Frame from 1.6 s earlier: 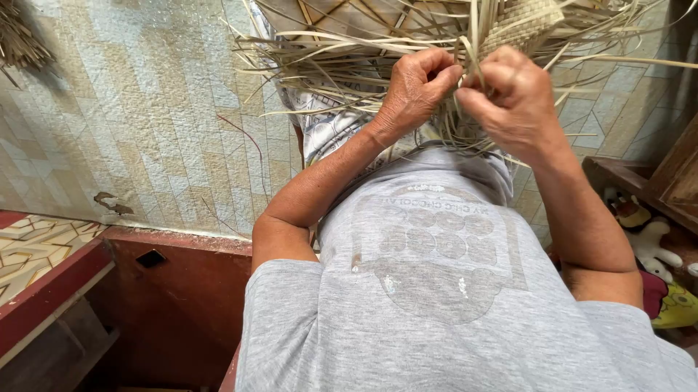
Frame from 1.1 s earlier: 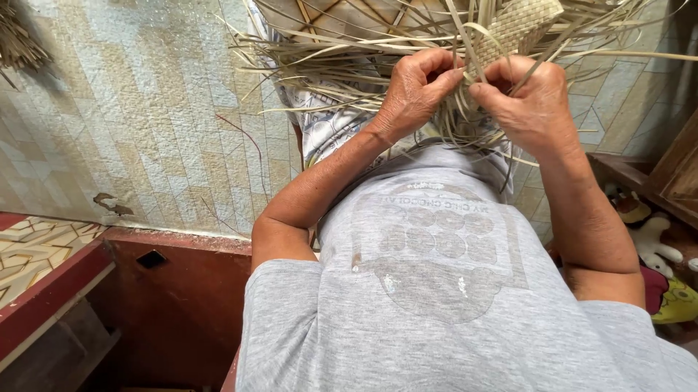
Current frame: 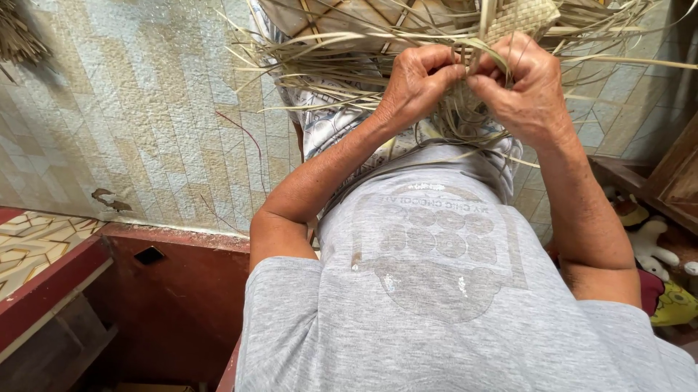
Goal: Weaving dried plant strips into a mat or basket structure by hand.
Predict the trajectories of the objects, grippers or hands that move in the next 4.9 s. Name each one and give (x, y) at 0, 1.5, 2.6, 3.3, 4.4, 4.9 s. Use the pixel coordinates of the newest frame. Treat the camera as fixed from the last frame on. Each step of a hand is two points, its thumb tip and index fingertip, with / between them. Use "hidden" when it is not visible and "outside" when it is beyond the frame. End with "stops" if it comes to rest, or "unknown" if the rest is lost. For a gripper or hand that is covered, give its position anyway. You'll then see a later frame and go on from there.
partly woven straw piece with loose strip ends: (493, 48) (492, 49) (486, 23) (476, 36) (492, 37) (488, 39)
right hand: (476, 78)/(477, 80) (448, 107)/(457, 126) (469, 56)/(471, 53) (456, 35)/(482, 36) (456, 86)/(473, 95) (456, 86)/(472, 95)

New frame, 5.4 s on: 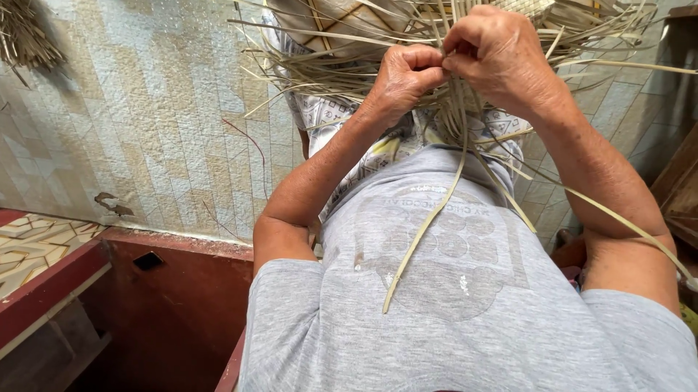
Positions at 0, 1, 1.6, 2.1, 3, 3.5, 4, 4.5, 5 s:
partly woven straw piece with loose strip ends: (480, 54) (489, 48) (494, 54) (498, 50) (495, 50) (500, 53) (498, 59) (488, 66) (496, 55)
left hand: (451, 73)/(453, 74) (450, 64)/(457, 69) (455, 64)/(459, 65) (458, 69)/(460, 67) (460, 71)/(467, 65) (465, 69)/(462, 75) (470, 80)/(472, 76) (465, 70)/(462, 80) (470, 70)/(464, 78)
right hand: (452, 58)/(448, 49) (453, 81)/(452, 79) (472, 92)/(482, 116) (476, 101)/(467, 97) (471, 64)/(469, 56) (497, 90)/(500, 100) (483, 89)/(486, 92) (491, 65)/(480, 47) (474, 73)/(480, 77)

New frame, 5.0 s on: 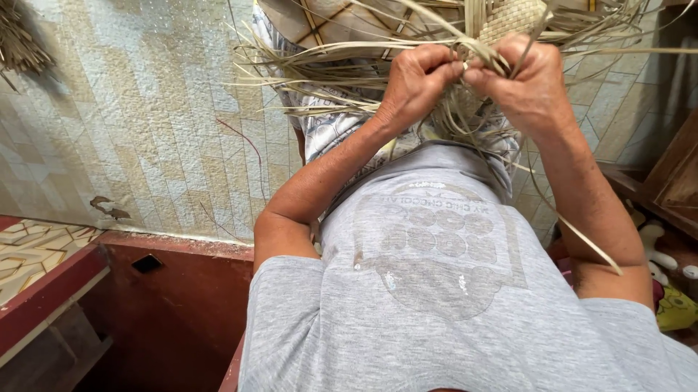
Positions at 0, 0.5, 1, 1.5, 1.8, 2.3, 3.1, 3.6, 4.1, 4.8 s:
partly woven straw piece with loose strip ends: (489, 50) (494, 51) (496, 45) (486, 43) (484, 42) (486, 31) (480, 27) (478, 40) (492, 33) (484, 48)
left hand: (463, 66)/(457, 75) (468, 63)/(457, 74) (453, 33)/(454, 38) (400, 11)/outside (424, 66)/(424, 61) (461, 51)/(436, 73) (454, 48)/(443, 51) (457, 53)/(449, 58) (460, 42)/(454, 60) (437, 64)/(428, 55)
right hand: (467, 70)/(473, 73) (679, 29)/(548, 108) (449, 107)/(464, 133) (447, 105)/(466, 132) (445, 104)/(464, 131) (444, 96)/(463, 118) (463, 60)/(454, 42) (453, 54)/(464, 54) (435, 120)/(428, 96) (456, 89)/(469, 97)

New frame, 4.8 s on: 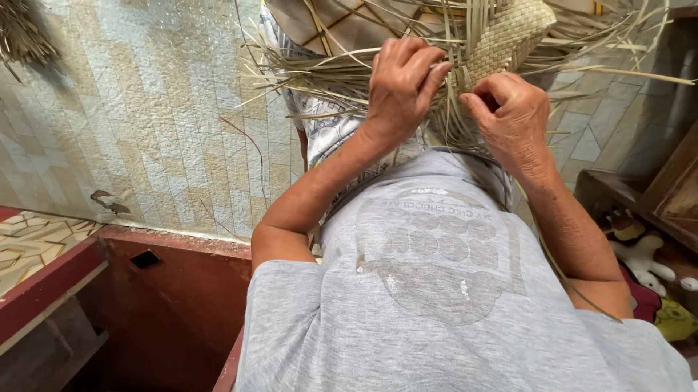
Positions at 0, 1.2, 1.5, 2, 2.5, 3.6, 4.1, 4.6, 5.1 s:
partly woven straw piece with loose strip ends: (495, 52) (494, 60) (492, 62) (497, 63) (505, 64) (503, 59) (503, 64) stops
left hand: (447, 66)/(439, 58) (452, 80)/(453, 88) (458, 77)/(470, 72) (463, 76)/(463, 71) (467, 72)/(464, 79) (464, 70)/(467, 65) (468, 76)/(463, 83) (469, 76)/(470, 74) (468, 78)/(471, 73)
right hand: (465, 93)/(477, 101) (464, 62)/(465, 62) (464, 58)/(473, 64) (463, 47)/(470, 58) (468, 97)/(478, 95) (492, 76)/(472, 57) (484, 66)/(485, 59) (478, 58)/(478, 63) (477, 79)/(477, 70)

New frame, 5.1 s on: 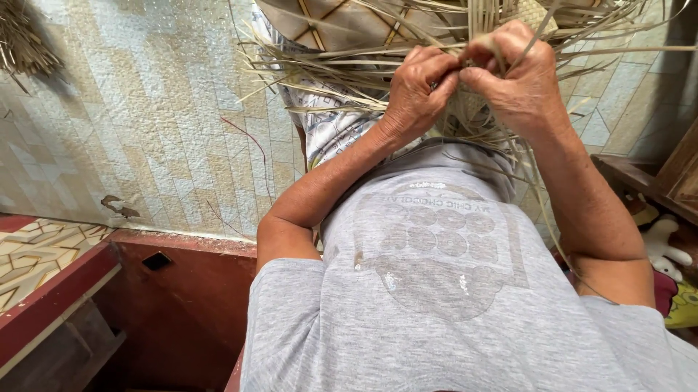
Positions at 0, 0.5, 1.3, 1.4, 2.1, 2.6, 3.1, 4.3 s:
left hand: (459, 70)/(463, 65) (459, 71)/(463, 66) (464, 74)/(462, 80) (464, 74)/(465, 76) (463, 77)/(460, 84) (471, 66)/(466, 81) (475, 58)/(468, 64) (471, 66)/(454, 79)
right hand: (467, 72)/(467, 63) (468, 69)/(466, 61) (474, 93)/(486, 99) (476, 91)/(475, 93) (480, 62)/(474, 58) (476, 100)/(483, 106) (471, 104)/(478, 120) (453, 112)/(470, 135)

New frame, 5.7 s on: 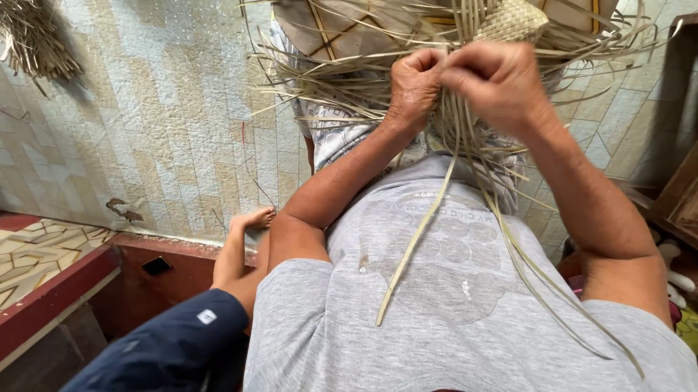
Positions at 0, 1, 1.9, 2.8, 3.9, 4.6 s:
partly woven straw piece with loose strip ends: (489, 49) (492, 58) (490, 69) (493, 69) (500, 70) (495, 80)
left hand: (458, 56)/(454, 62) (459, 68)/(436, 61) (453, 88)/(462, 84) (457, 83)/(460, 85) (463, 93)/(464, 87) (467, 89)/(467, 84)
right hand: (438, 78)/(437, 84) (466, 98)/(468, 99) (456, 72)/(457, 64) (457, 93)/(455, 94) (482, 91)/(464, 80) (469, 77)/(469, 62)

